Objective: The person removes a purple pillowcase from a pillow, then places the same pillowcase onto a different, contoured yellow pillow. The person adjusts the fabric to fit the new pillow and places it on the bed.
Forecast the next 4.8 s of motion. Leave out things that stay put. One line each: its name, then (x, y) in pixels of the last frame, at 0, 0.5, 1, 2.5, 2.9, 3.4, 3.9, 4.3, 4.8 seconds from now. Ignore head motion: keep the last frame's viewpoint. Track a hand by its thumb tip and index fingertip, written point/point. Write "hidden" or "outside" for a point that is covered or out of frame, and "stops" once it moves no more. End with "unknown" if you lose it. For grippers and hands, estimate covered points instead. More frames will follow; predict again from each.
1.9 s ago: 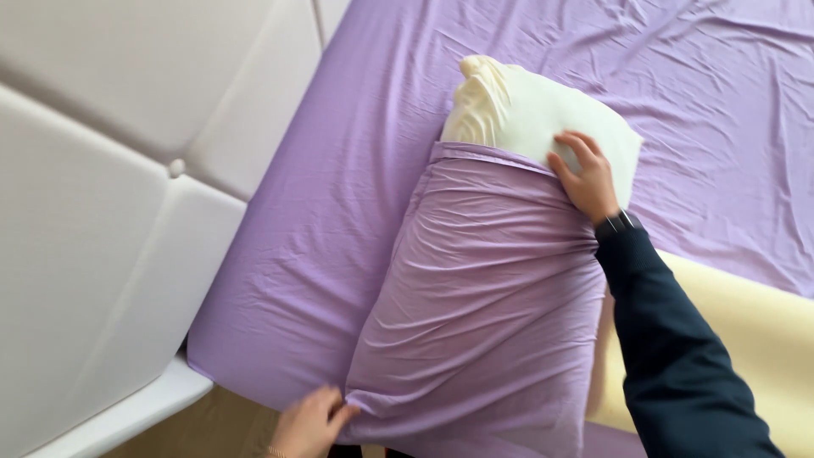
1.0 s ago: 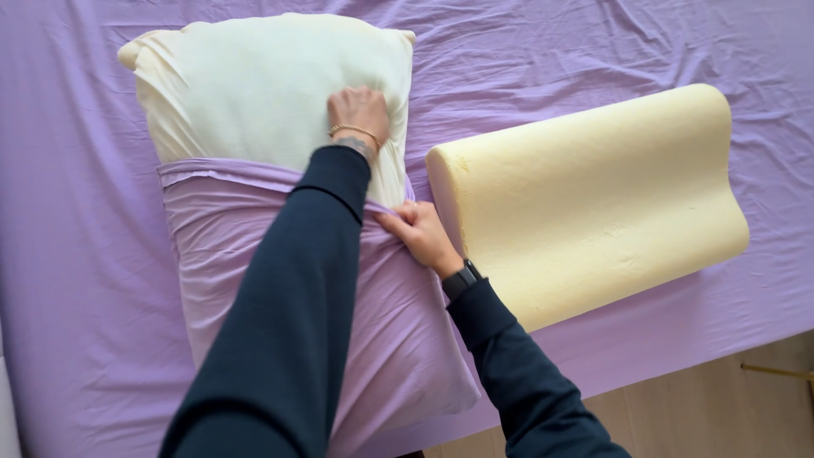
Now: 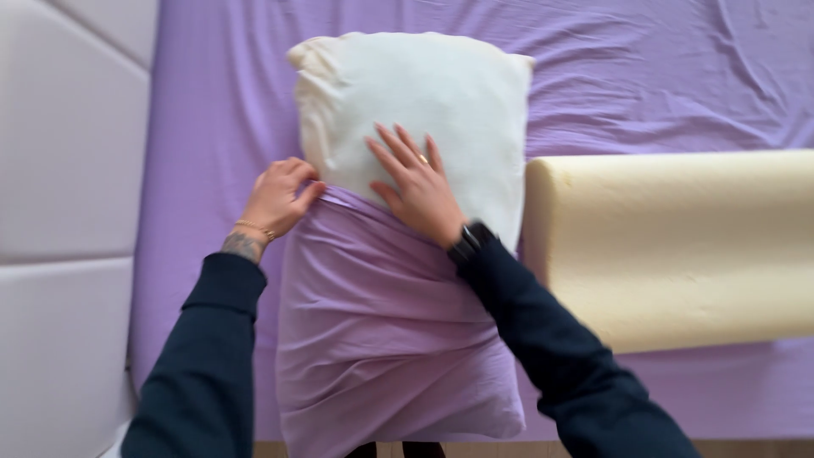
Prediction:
purple pillowcase: (394, 331) (369, 337) (385, 363) (396, 309) (373, 334) (354, 348) (366, 345) (341, 376) (354, 360)
soft cream-white pillow: (410, 204) (395, 198) (396, 207) (298, 260) (269, 284) (221, 318) (171, 322) outside outside
left hand: (322, 187)/(314, 183) (312, 221)/(307, 210) (314, 327)/(313, 338) outside (286, 352)/(288, 345) (280, 384)/(291, 370) (334, 437)/(346, 431) (332, 381)/(281, 366) (360, 300)/(366, 280)
right hand: (376, 187)/(370, 143) (313, 179)/(317, 185) (366, 98)/(362, 110) (265, 177)/(267, 183) (269, 257)/(247, 242) (253, 226)/(254, 221) (233, 171)/(239, 163) (338, 281)/(328, 245) (379, 415)/(381, 407)

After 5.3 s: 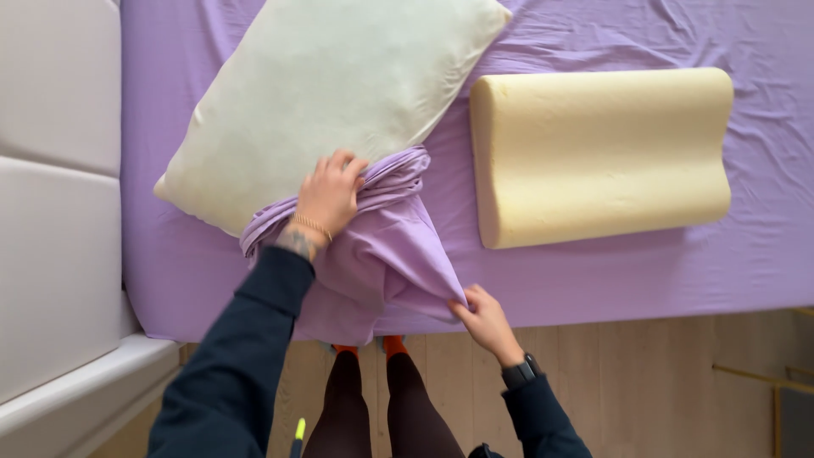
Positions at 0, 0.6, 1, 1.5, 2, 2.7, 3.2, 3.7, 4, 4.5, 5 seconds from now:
purple pillowcase: (362, 248) (438, 265) (499, 271) (618, 300) (539, 351) (375, 242) (254, 229) (348, 192) (368, 403) (415, 200) (515, 215)
left hand: (359, 186)/(362, 170) (423, 242)/(403, 228) (443, 221)/(445, 222) (532, 260)/(511, 246) (578, 302)/(583, 279) unknown
right hand: (452, 303)/(450, 298) (509, 296)/(499, 286) (621, 309)/(617, 313) outside (582, 379)/(605, 288) (547, 241)/(613, 163) (359, 265)/(400, 195) outside outside outside unknown

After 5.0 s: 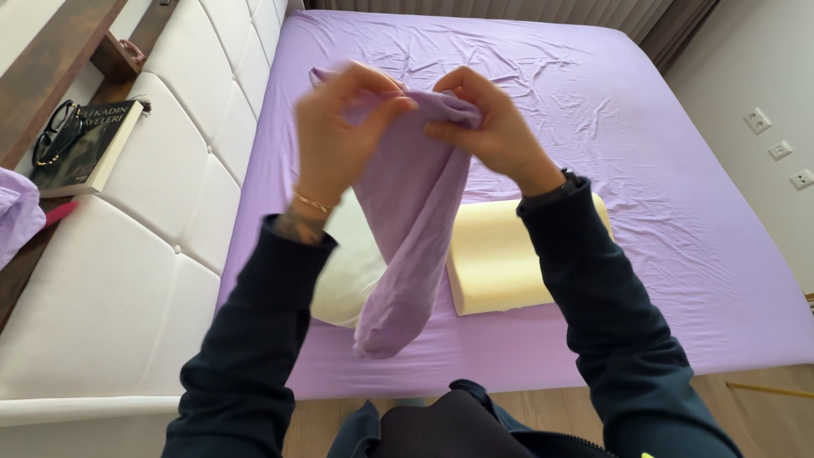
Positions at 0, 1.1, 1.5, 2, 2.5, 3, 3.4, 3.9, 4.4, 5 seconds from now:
purple pillowcase: (407, 210) (393, 112) (347, 272) (352, 270) (364, 260) (364, 254) (365, 255) (365, 274) (358, 229) (345, 165)
left hand: (406, 110)/(382, 86) (262, 96)/(275, 89) (288, 377)/(296, 375) (333, 320)/(336, 317) (377, 191)/(382, 185) (381, 168)/(382, 153) (335, 188)/(323, 196) (320, 295)/(325, 300) (322, 247)/(300, 214) (286, 184)/(282, 165)
right hand: (430, 135)/(437, 100) (531, 99)/(525, 108) (418, 349)/(402, 343) (391, 334)/(389, 326) (373, 231)/(379, 233) (393, 218)/(405, 222) (400, 210)/(407, 218) (391, 300)/(390, 304) (415, 262)/(416, 226) (415, 214)/(418, 183)

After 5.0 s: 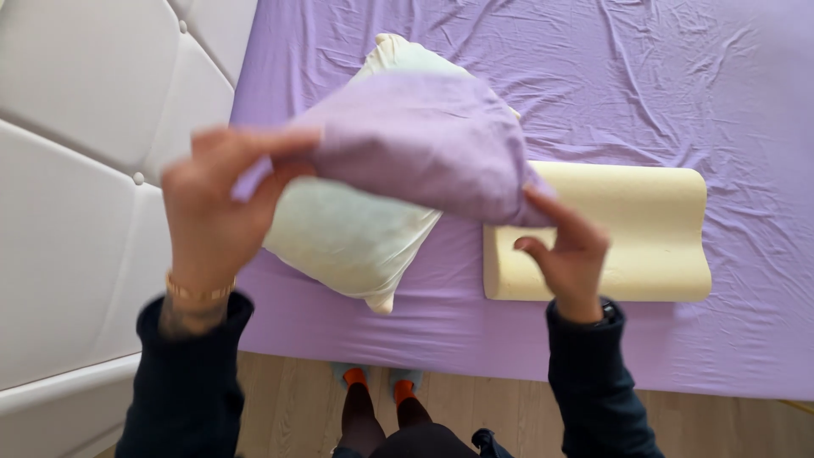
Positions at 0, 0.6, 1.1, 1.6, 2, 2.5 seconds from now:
purple pillowcase: (413, 146) (388, 215) (393, 217) (349, 186) outside outside
left hand: (303, 172)/(299, 144) (310, 219)/(316, 226) (349, 207)/(321, 205) (268, 188)/(263, 161) outside outside
right hand: (508, 236)/(528, 191) (466, 229)/(457, 225) (439, 201)/(449, 204) (412, 160)/(403, 167) outside outside

